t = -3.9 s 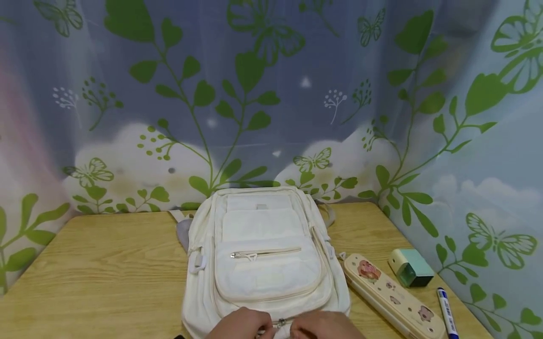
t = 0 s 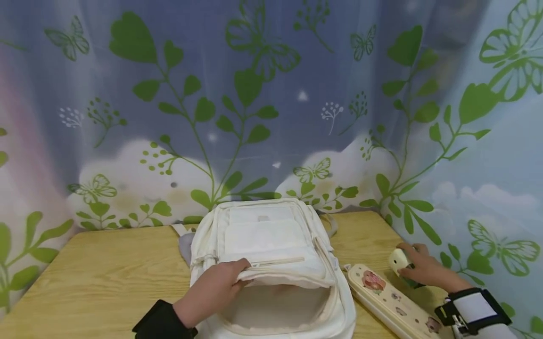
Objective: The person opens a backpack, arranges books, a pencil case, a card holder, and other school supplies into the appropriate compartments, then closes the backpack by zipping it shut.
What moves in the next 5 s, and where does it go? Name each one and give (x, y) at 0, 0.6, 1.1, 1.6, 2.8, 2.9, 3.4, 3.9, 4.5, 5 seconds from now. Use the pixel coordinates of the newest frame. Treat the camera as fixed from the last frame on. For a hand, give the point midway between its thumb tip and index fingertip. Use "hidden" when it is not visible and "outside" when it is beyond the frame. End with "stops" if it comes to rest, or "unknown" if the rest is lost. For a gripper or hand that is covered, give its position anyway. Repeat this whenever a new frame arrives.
green and cream pencil sharpener: (406, 266) (343, 259) (283, 283) hidden (244, 259) (244, 259) (244, 259) (244, 259) hidden hidden
cream cartoon pencil case: (395, 305) (395, 305) (395, 305) (395, 305) (381, 300) (382, 301) (347, 296) (296, 274) (286, 293) hidden
left hand: (252, 273) (245, 223) (246, 213) (249, 224) (249, 228) (250, 229) (250, 233) (250, 237) (247, 253) (254, 297)
right hand: (385, 252) (330, 262) (274, 285) (228, 248) (369, 293) (372, 292) (335, 282) (281, 254) (265, 263) (263, 299)

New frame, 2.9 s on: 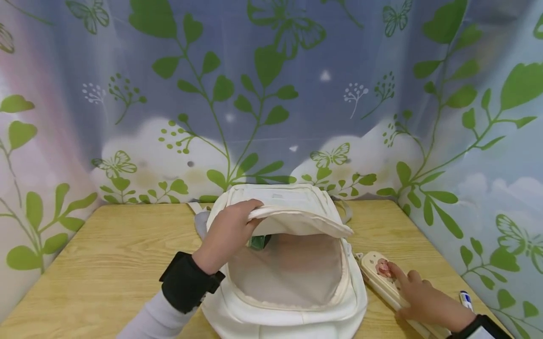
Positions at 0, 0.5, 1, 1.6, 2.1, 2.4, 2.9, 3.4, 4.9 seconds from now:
cream cartoon pencil case: (396, 292) (365, 286) (313, 260) (304, 278) hidden hidden hidden hidden hidden
left hand: (266, 214) (265, 217) (266, 222) (262, 237) (268, 279) (233, 232) (223, 232) (220, 253) (281, 320)
right hand: (385, 282) (349, 271) (295, 240) (279, 248) (277, 282) (283, 235) (280, 239) stops

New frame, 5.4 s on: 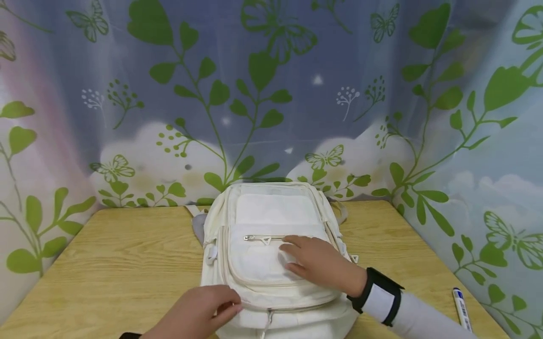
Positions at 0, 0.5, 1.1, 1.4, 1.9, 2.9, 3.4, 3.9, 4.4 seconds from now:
left hand: (246, 302) (251, 293) (254, 299) (252, 298) (252, 298) (252, 300) (253, 297) (253, 287) (253, 290)
right hand: (282, 255) (271, 338) (291, 336) (322, 314) (360, 276) (332, 214) (327, 210) (318, 217) (326, 222)

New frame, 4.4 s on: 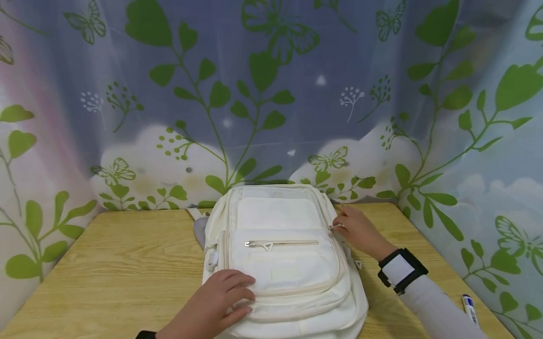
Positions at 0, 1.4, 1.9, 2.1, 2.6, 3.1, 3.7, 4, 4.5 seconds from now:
left hand: (254, 298) (257, 299) (264, 297) (271, 299) (290, 331) (253, 299) (222, 249) (220, 241) (262, 263)
right hand: (330, 225) (277, 312) (293, 319) (306, 309) (302, 281) (302, 283) (304, 280) (304, 281) (306, 274)

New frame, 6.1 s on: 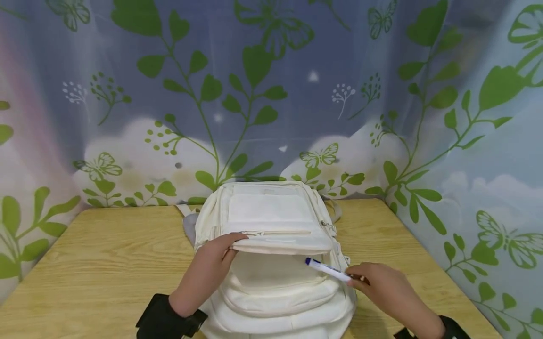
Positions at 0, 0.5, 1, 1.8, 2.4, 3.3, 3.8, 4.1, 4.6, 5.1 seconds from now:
blue and white marker: (331, 272) (277, 258) hidden hidden hidden hidden hidden hidden hidden hidden
left hand: (245, 239) (246, 238) (246, 274) (217, 251) (223, 293) (279, 306) (242, 285) (249, 283) stops
right hand: (342, 277) (293, 256) (319, 257) (298, 273) (296, 274) (295, 273) (276, 301) (280, 316) (316, 294) (340, 255)

